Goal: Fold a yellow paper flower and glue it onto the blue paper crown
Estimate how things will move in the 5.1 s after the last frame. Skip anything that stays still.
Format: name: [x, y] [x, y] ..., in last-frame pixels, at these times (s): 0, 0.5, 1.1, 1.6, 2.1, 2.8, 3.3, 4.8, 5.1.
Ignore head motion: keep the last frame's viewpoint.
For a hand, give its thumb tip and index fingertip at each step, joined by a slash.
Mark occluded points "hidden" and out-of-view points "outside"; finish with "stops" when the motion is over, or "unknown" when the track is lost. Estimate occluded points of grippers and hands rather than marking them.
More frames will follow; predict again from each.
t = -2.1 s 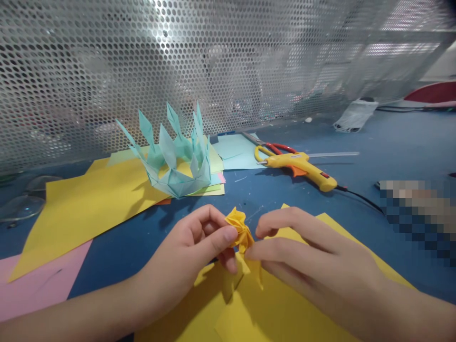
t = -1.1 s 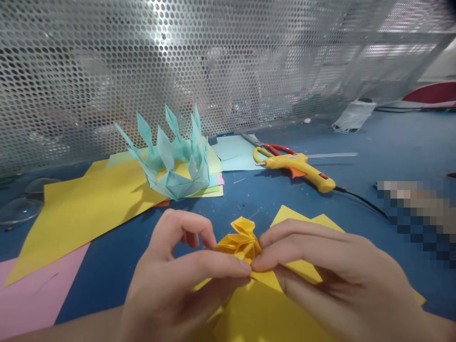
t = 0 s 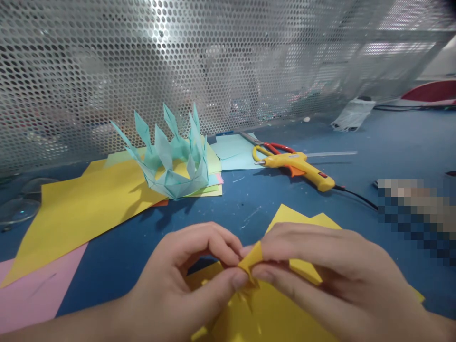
yellow folded paper flower: [249, 263] [245, 269] [245, 269] [243, 270] [243, 273] [244, 274] [243, 276] [242, 271] [242, 270]
left hand: [238, 268]/[241, 287] [240, 264]/[232, 272] [243, 260]/[243, 266] [240, 256]/[251, 257] [240, 266]/[250, 262] [245, 268]/[235, 244] [244, 269]/[239, 249] [234, 262]/[251, 239] [235, 261]/[250, 237]
right hand: [234, 263]/[228, 256] [246, 266]/[239, 269] [257, 255]/[243, 264] [261, 247]/[246, 262] [261, 247]/[248, 272] [254, 257]/[244, 269] [252, 250]/[242, 267] [253, 259]/[257, 287] [245, 261]/[257, 287]

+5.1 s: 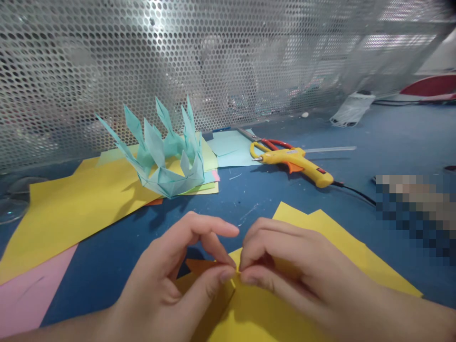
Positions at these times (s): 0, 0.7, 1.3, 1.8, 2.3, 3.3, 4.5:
yellow folded paper flower: [237, 272] [242, 263] [241, 259] [240, 259] [233, 255] [239, 261] [246, 282]
left hand: [229, 262]/[244, 238] [229, 264]/[239, 272] [227, 258]/[237, 290] [225, 267]/[236, 277] [221, 262]/[253, 273] [230, 284]/[237, 284] unknown
right hand: [240, 261]/[253, 288] [247, 259]/[249, 277] [252, 265]/[243, 274] [251, 266]/[245, 281] [240, 265]/[247, 283] [257, 261]/[256, 290] [238, 268]/[242, 278]

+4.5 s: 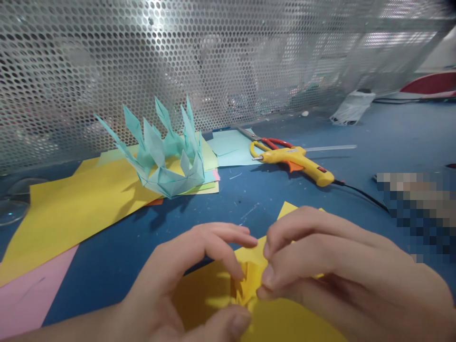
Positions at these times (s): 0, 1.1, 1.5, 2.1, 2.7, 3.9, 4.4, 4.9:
yellow folded paper flower: [247, 281] [240, 278] [239, 279] [240, 283] [240, 291] [242, 308] [242, 287] [241, 283]
right hand: [239, 267]/[243, 277] [256, 264]/[255, 282] [262, 252]/[260, 280] [247, 290]/[235, 286] [237, 306]/[228, 287] unknown

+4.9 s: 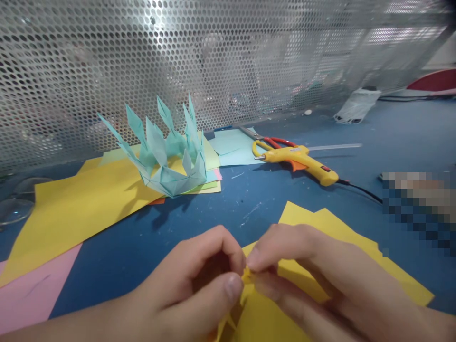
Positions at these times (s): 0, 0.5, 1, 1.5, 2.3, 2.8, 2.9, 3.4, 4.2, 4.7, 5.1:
yellow folded paper flower: [244, 283] [237, 287] [238, 290] [238, 279] [240, 287] [238, 282] [236, 274] [236, 276] [235, 292] [241, 280] [242, 286]
left hand: [253, 268]/[239, 286] [244, 261]/[232, 279] [246, 267]/[233, 280] [236, 262]/[224, 278] [303, 290]/[272, 261] [242, 287]/[256, 294] [245, 280]/[261, 293] [239, 283]/[251, 280] [249, 314]/[262, 290] unknown

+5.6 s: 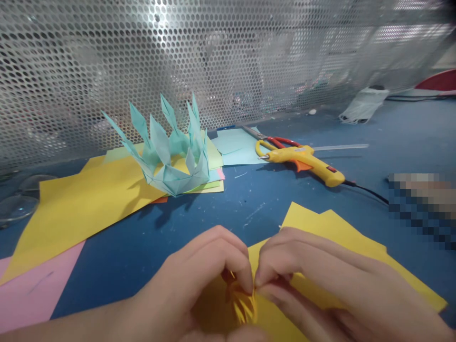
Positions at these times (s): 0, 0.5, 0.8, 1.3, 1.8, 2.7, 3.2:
yellow folded paper flower: [244, 300] [255, 291] [253, 272] [248, 266] [236, 246] [243, 260] [245, 256]
left hand: [272, 328]/[254, 307] [303, 313]/[271, 262] [267, 285]/[253, 265] [246, 272]/[251, 270] [222, 225]/[230, 220] [222, 248]/[240, 247] [230, 253]/[234, 244]
right hand: [255, 272]/[260, 299] [269, 244]/[266, 276] [285, 245]/[271, 276] [270, 263]/[266, 276] [272, 244]/[251, 268] [298, 173]/[301, 163] unknown

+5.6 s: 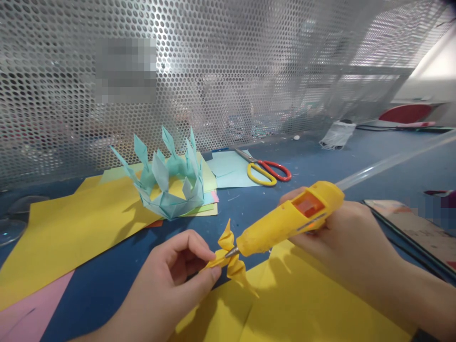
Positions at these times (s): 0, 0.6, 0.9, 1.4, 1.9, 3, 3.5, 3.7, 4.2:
yellow folded paper flower: [231, 259] [228, 255] [227, 255] [226, 252] [226, 251] [227, 254] [227, 253] [226, 252] [223, 248]
yellow hot glue gun: hidden [296, 212] [296, 210] [297, 209] [299, 203] [296, 205] stops
left hand: [218, 266]/[204, 268] [220, 265]/[202, 264] [220, 261]/[204, 260] [221, 261]/[203, 260] [222, 258]/[204, 256] [223, 260]/[204, 260] [222, 259]/[203, 259] [223, 260]/[204, 258] [219, 256]/[199, 252]

